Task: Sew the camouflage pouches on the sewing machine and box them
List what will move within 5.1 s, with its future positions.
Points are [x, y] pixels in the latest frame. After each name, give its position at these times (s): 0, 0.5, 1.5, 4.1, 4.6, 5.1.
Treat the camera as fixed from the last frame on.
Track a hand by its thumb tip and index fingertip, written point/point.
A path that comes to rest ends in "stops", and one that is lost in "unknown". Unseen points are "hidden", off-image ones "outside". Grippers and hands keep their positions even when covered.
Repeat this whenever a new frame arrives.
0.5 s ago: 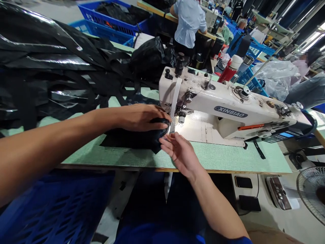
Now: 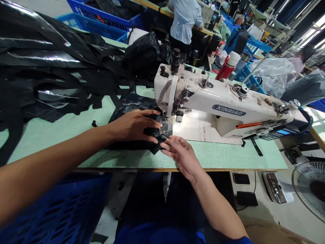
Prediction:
camouflage pouch with black straps: [142, 124] [141, 123] [140, 116] [139, 139] [136, 141] [136, 141]
left hand: [155, 137]/[158, 129] [156, 134]/[158, 129] [157, 128]/[159, 124] [168, 120]/[156, 117] [164, 122]/[159, 122] [164, 117]/[156, 121]
right hand: [171, 137]/[170, 141] [167, 146]/[162, 145] [165, 144]/[162, 139] [172, 130]/[170, 128] [174, 130]/[170, 128] unknown

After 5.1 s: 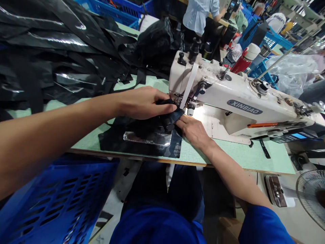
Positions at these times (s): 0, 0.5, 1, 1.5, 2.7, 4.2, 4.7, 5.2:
camouflage pouch with black straps: [145, 130] [148, 128] [149, 127] [149, 122] [152, 110] [150, 112] [150, 111] [151, 107]
left hand: [173, 108]/[165, 112] [167, 132]/[168, 127] [164, 140]/[166, 134] [166, 136]/[167, 130] unknown

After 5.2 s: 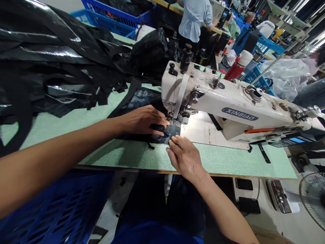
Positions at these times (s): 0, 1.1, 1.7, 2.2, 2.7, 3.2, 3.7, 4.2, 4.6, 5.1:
camouflage pouch with black straps: [146, 115] [145, 105] [143, 108] [135, 127] [140, 135] [142, 136] [141, 134] [142, 132] stops
left hand: [162, 133]/[167, 127] [167, 118]/[165, 116] [169, 118]/[166, 117] unknown
right hand: [167, 149]/[165, 142] [173, 131]/[170, 129] [174, 128]/[171, 128] [156, 137]/[160, 128] [162, 143]/[158, 144] [167, 141]/[163, 141] [172, 139]/[172, 140] [168, 136]/[170, 144] [163, 160]/[165, 158] [162, 151]/[163, 148]

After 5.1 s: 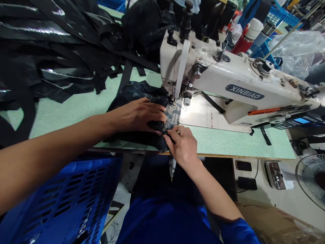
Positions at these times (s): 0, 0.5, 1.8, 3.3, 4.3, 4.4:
camouflage pouch with black straps: [145, 117] [145, 118] [146, 96] [141, 117] [147, 116] [147, 116]
left hand: [160, 129]/[163, 122] [159, 128]/[165, 121] [165, 105]/[168, 101] [169, 103]/[160, 101] unknown
right hand: [165, 135]/[165, 133] [165, 142]/[162, 136] [171, 121]/[169, 116] [164, 121]/[165, 114] [166, 134]/[166, 125] [167, 133]/[166, 125]

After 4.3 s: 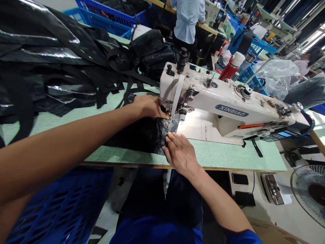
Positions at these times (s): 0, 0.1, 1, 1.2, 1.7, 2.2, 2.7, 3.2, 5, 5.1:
camouflage pouch with black straps: [145, 129] [145, 129] [145, 117] [147, 114] [147, 113] [148, 109] [142, 116] outside [177, 58] [177, 58]
right hand: [163, 146]/[163, 138] [163, 145]/[163, 138] [170, 136]/[167, 130] [170, 134]/[168, 128] [170, 133]/[168, 127] [172, 128]/[170, 124] [174, 126]/[171, 129] [173, 126]/[171, 130] [172, 126]/[170, 128] [173, 126]/[170, 126]

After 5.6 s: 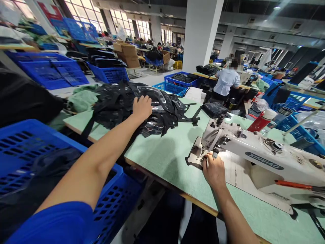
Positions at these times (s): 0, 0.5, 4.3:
black panel with clear window and straps: [155, 117] [169, 133] hidden
left hand: [160, 109]/[157, 106] [167, 145]/[164, 147] unknown

